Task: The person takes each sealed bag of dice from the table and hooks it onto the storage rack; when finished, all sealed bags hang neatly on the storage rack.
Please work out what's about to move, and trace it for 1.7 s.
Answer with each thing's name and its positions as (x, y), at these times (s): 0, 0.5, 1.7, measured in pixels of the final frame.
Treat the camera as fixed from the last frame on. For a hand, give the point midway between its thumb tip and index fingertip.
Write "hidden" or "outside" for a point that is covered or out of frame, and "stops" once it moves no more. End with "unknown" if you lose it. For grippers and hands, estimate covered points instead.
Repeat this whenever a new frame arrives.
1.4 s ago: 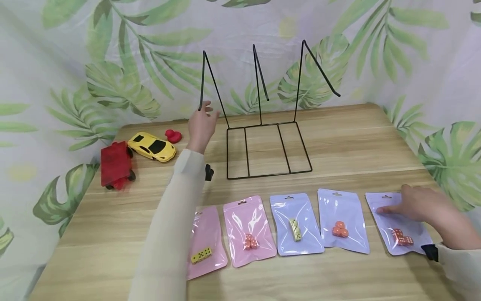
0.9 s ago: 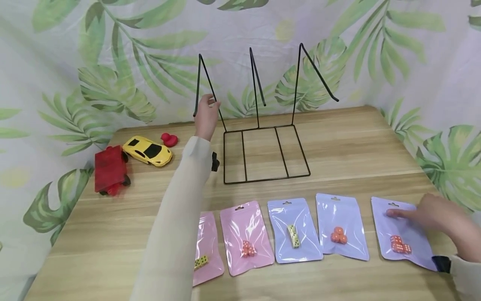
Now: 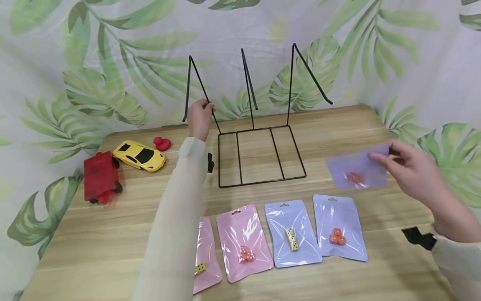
purple bag of red dice: (358, 169) (288, 139) (242, 86)
right hand: (362, 158) (292, 124) (247, 72)

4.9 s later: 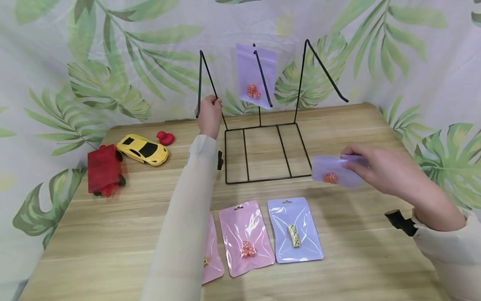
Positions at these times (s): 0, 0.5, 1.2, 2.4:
purple bag of red dice: (338, 170) (292, 152) (268, 129) (262, 93)
right hand: (332, 162) (293, 140) (271, 108) (262, 73)

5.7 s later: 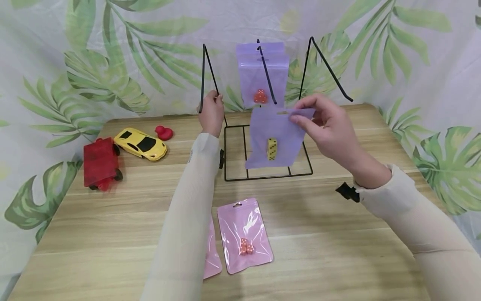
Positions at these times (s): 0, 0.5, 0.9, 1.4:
purple bag of yellow dice: (276, 137) (271, 127) (269, 118) (265, 100)
right hand: (285, 118) (278, 105) (271, 96) (266, 79)

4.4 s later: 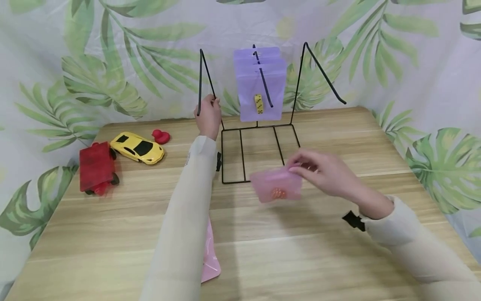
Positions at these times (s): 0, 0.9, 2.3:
pink bag of red dice: (277, 184) (333, 127) (307, 79)
right hand: (281, 168) (346, 103) (315, 58)

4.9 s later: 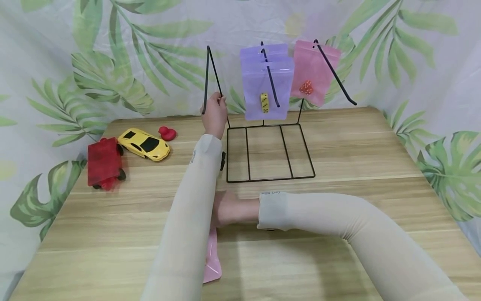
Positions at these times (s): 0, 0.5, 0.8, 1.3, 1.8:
pink bag of yellow dice: (219, 237) (226, 225) (248, 209) (325, 143) (333, 125)

